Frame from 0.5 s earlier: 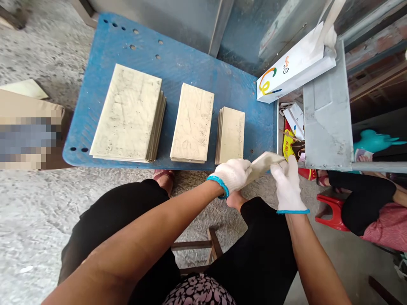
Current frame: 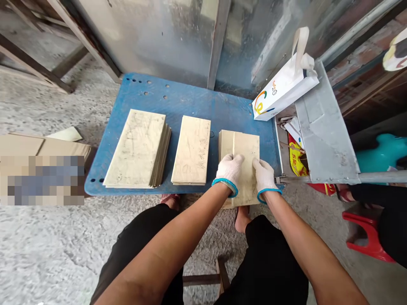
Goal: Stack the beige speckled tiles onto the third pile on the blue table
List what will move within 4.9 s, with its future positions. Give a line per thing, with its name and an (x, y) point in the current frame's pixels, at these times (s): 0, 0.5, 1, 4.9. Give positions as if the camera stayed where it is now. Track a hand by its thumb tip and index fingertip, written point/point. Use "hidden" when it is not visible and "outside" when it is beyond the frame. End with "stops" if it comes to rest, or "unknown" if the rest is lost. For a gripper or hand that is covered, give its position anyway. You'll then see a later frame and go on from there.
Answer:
beige speckled tile: (245, 168) (238, 158) (233, 157) (231, 154)
left hand: (241, 158)/(242, 160) (239, 151)/(235, 149) (233, 152)/(227, 150) (229, 197)/(229, 193)
right hand: (253, 160)/(250, 161) (244, 149)/(241, 156) (240, 149)/(239, 155) (261, 187)/(259, 188)

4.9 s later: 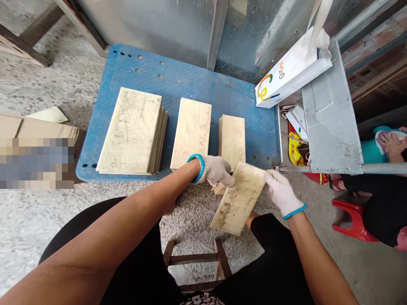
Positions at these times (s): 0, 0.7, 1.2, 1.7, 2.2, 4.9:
beige speckled tile: (239, 198) (241, 149) (236, 143) (236, 142) (234, 142) (227, 127)
left hand: (231, 185)/(230, 181) (234, 141)/(234, 143) (233, 139)/(231, 137) (237, 148)/(225, 141) (236, 162)/(221, 149) (232, 141)/(231, 142)
right hand: (262, 175)/(260, 177) (250, 137)/(250, 134) (245, 134)/(243, 134) unknown

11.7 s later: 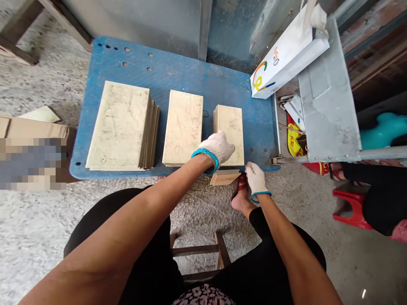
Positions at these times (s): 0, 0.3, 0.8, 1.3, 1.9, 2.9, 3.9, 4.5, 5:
beige speckled tile: (225, 179) (225, 183) (217, 188) (212, 193) (228, 160) (229, 138) (226, 129) (230, 134) (230, 134)
left hand: (233, 149)/(225, 143) (228, 165)/(222, 162) (217, 155)/(214, 152) (222, 153)/(219, 156) (225, 147)/(224, 154) (219, 137)/(218, 144) (214, 172)/(209, 172) (211, 169)/(208, 170) unknown

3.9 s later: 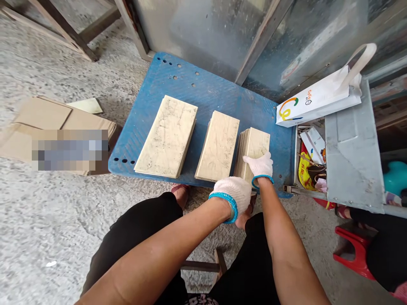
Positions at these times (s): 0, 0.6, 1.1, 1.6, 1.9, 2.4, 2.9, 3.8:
beige speckled tile: hidden hidden (249, 195) (248, 195) (249, 195) (244, 205) (243, 206) (269, 188)
right hand: (243, 159)/(266, 154) (265, 165)/(277, 160) (262, 194)/(259, 195) (252, 191)/(253, 195) (253, 192)/(254, 199) (252, 204)/(252, 202) (252, 209)/(248, 207) (266, 194)/(280, 177)

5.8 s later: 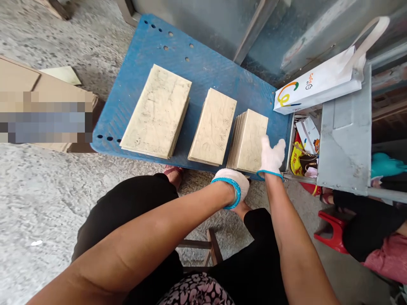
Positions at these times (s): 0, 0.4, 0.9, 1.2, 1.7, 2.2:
beige speckled tile: (250, 180) (250, 180) (258, 186) (265, 192) (287, 209) (285, 186)
right hand: (264, 140)/(279, 142) (236, 184)/(255, 183) unknown

